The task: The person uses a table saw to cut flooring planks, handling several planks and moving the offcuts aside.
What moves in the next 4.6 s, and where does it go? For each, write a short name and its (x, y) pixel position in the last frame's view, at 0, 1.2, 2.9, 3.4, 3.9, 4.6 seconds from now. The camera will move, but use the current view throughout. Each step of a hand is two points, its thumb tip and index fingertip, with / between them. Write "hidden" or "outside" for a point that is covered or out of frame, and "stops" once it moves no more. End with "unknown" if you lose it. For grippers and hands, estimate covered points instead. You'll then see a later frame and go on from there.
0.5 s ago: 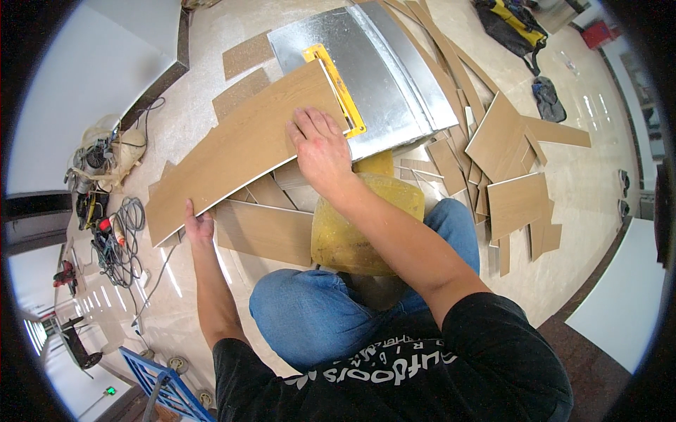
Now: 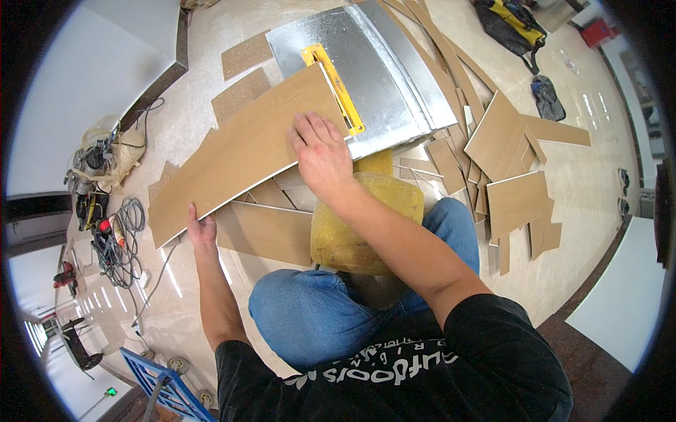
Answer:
long wood-look flooring plank: (247, 150) (250, 155) hidden (318, 408) (307, 380) (306, 369)
stack of long wood-look flooring planks: hidden hidden (341, 386) (341, 386) (341, 386) (278, 379)
right hand: (304, 147)/(297, 128) (303, 161)/(297, 140) outside outside (166, 355)/(133, 341) (239, 351)/(222, 347)

